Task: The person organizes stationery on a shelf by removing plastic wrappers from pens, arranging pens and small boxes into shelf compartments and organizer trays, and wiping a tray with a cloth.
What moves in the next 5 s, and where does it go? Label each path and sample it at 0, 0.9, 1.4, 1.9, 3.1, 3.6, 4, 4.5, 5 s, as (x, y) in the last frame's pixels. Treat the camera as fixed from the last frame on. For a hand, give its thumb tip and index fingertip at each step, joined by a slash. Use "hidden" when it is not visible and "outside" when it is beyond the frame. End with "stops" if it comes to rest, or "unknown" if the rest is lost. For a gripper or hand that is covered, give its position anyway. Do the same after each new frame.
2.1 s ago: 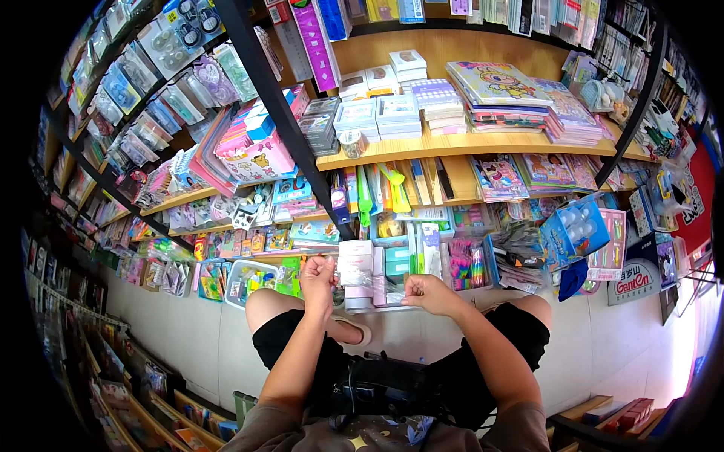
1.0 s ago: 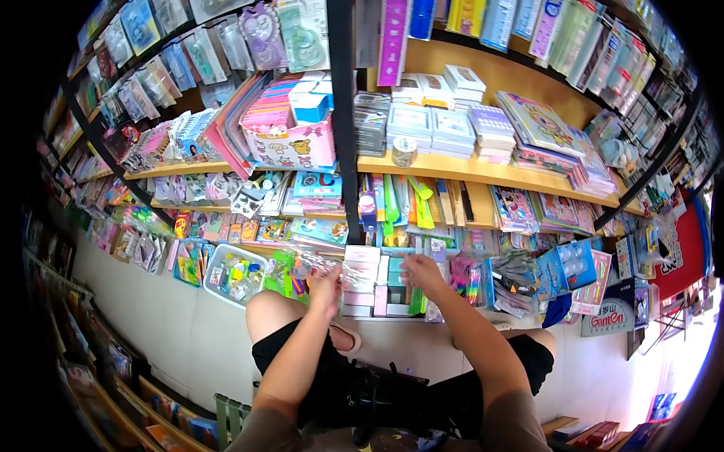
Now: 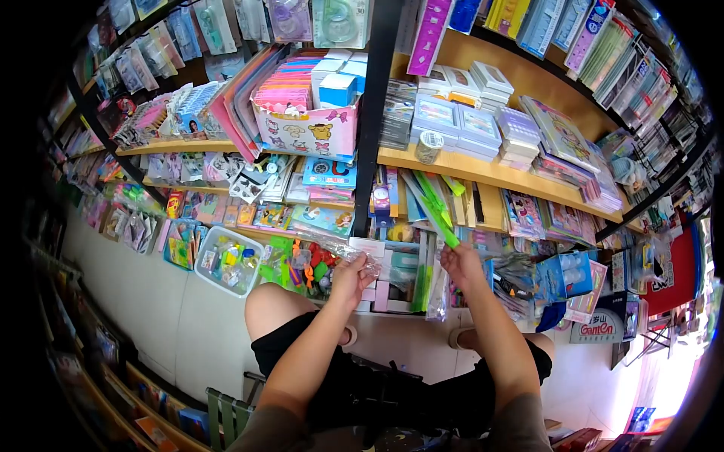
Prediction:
clear plastic-wrapped ruler pack: (337, 247) (383, 278) (391, 301) (390, 308) (409, 290) (432, 267) (430, 197) (424, 197) (424, 197)
green and blue plastic rulers: (434, 211) (426, 196) (426, 196) (419, 197) (413, 197) stops
left hand: (362, 255)/(366, 255) (379, 267)/(383, 269) (389, 277)/(390, 280) (394, 282)/(393, 285) (417, 295)/(417, 296) (421, 285)/(425, 283) (415, 286)/(419, 289) (410, 293)/(413, 296) (408, 295)/(411, 297)
right hand: (452, 241)/(450, 241) (409, 241)/(408, 237) (448, 184)/(460, 170) (434, 189)/(436, 181) (439, 218)/(452, 209) (442, 276)/(440, 278) (440, 190)/(442, 191) (423, 292)/(434, 288) (406, 294)/(424, 288)

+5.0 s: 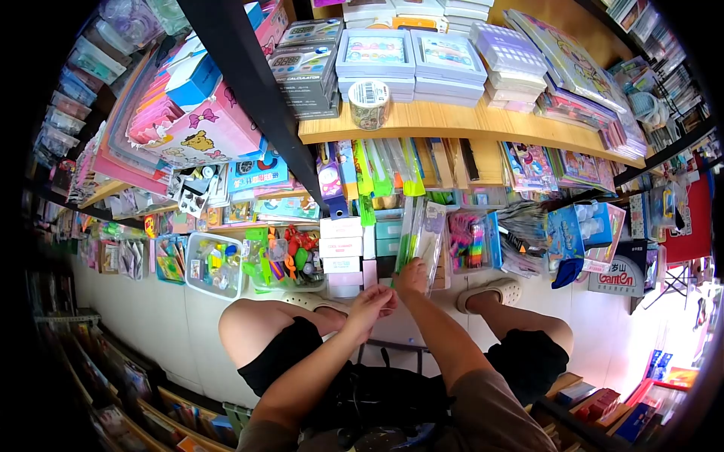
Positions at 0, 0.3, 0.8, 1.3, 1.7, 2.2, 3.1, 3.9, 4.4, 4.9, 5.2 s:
long green rulers in clear sleeves: (408, 240) (412, 238) (462, 272) (379, 166) (374, 167) (374, 167) hidden hidden hidden hidden hidden
clear packet with purple label: (430, 242) (430, 242) (430, 242) (430, 242) (425, 249) (440, 258) (380, 161) stops
bunch of wooden and black rulers: (451, 162) (451, 162) (451, 162) (451, 162) (451, 162) (451, 162) (444, 151) (439, 154) (436, 154) stops
right hand: (397, 274)/(416, 263) (404, 271)/(421, 263) (454, 316)/(459, 300) (388, 184)/(404, 164) (415, 285)/(437, 280) (441, 287)/(443, 283) (411, 161)/(435, 155) (428, 167)/(448, 153) (428, 154)/(450, 146) (429, 166)/(440, 151) (438, 171)/(449, 157)

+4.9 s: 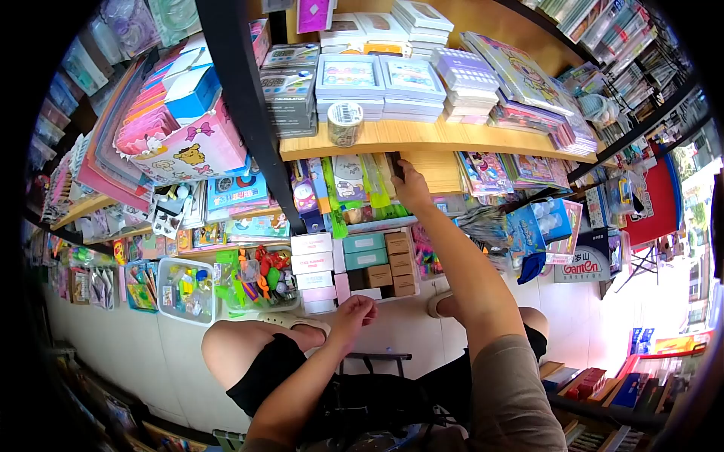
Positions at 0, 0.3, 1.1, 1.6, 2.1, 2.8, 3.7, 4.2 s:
left hand: (370, 302)/(373, 305) (373, 304)/(376, 308) (371, 302)/(374, 305) (382, 311)/(385, 312) (400, 309)/(402, 311) (461, 326)/(464, 326) (430, 347)/(427, 347) (454, 343)/(448, 339)
right hand: (393, 179)/(402, 165) (401, 183)/(411, 170) (416, 194)/(424, 190) (417, 321)/(417, 307) (429, 303)/(430, 293) (468, 292)/(467, 286) (497, 291)/(493, 288) (487, 310)/(485, 308)

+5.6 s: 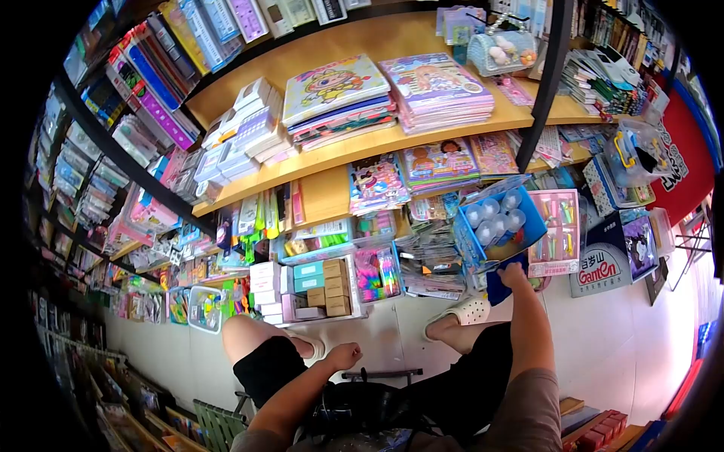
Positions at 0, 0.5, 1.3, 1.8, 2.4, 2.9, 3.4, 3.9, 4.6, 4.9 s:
blue cloth: (503, 279) (478, 296) (342, 316) (400, 297) (407, 251) (418, 253) (416, 248) (420, 248) (388, 263) (390, 261)
small bunch of rainbow pens: hidden hidden hidden hidden (358, 273) (363, 272) (368, 271) (360, 269) (363, 296) (369, 286)
left hand: (362, 355)/(358, 353) (363, 355)/(360, 351) (350, 357)/(350, 354) (355, 355)/(353, 353) (360, 304)/(360, 297) (368, 285)/(366, 282) (368, 282)/(370, 275) (348, 271)/(348, 265) (368, 304)/(359, 298) (376, 303)/(362, 287)
right hand: (497, 270)/(510, 269) (483, 275)/(490, 270) (358, 294)/(337, 297) (384, 285)/(387, 270) (391, 250)/(387, 236) (401, 267)/(402, 245) (402, 256)/(400, 235) (408, 257)/(401, 233) (383, 251)/(388, 244) (390, 242)/(391, 241)

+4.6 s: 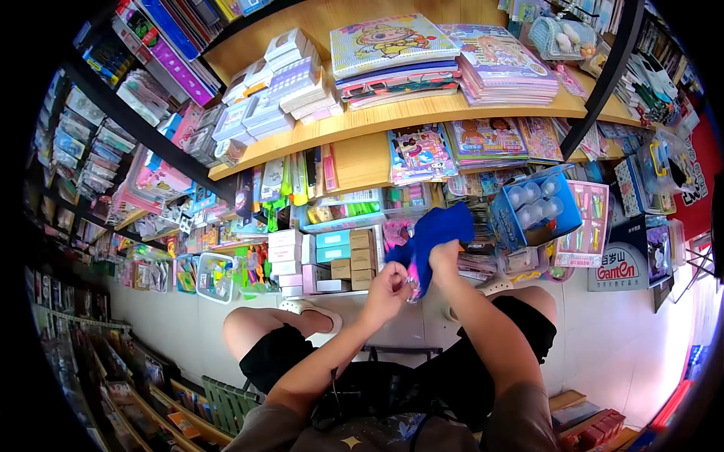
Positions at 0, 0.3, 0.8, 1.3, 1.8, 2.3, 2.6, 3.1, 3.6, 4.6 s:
blue cloth: (433, 241) (439, 241) (437, 246) (438, 245) (414, 264) (422, 267) (426, 263) (470, 241) (457, 226) (450, 236)
small bunch of rainbow pens: (412, 278) (420, 268) (398, 258) (408, 264) (395, 239) (360, 180) (361, 162) stops
left hand: (413, 285)/(404, 280) (423, 285)/(411, 268) (395, 266)/(395, 256) (408, 275)/(412, 273) (393, 259)/(394, 256) (369, 199)/(360, 196) (366, 180)/(344, 168) (393, 254)/(391, 237) (403, 244)/(402, 218) (386, 246)/(381, 233)
right hand: (431, 229)/(435, 221) (441, 219)/(441, 219) (426, 217)/(399, 226) (431, 228)/(430, 223) (401, 255)/(402, 242) (411, 262)/(415, 255) (413, 255)/(415, 252) (482, 223)/(470, 221) (468, 208)/(465, 209) (452, 218)/(456, 222)

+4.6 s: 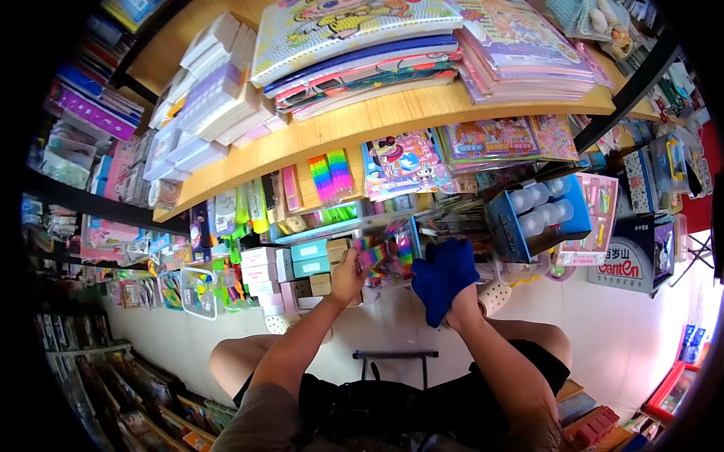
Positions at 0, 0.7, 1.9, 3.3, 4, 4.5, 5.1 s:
blue cloth: (445, 277) (408, 301) (417, 326) (419, 329) (449, 280) (452, 269) (443, 287)
large bunch of rainbow pens: (379, 255) (377, 284) (387, 330) (384, 348) (378, 346) (349, 324) (326, 169)
left hand: (368, 268)/(361, 253) (374, 329)/(359, 319) (400, 360)/(374, 319) (401, 374)/(405, 359) (385, 381)/(389, 366) (360, 354)/(359, 337) (322, 180)/(294, 165)
right hand: (447, 254)/(452, 258) (385, 296)/(383, 287) (403, 315)/(387, 309) (400, 320)/(398, 307) (422, 278)/(413, 274) (444, 270)/(442, 265) (443, 277)/(438, 268)

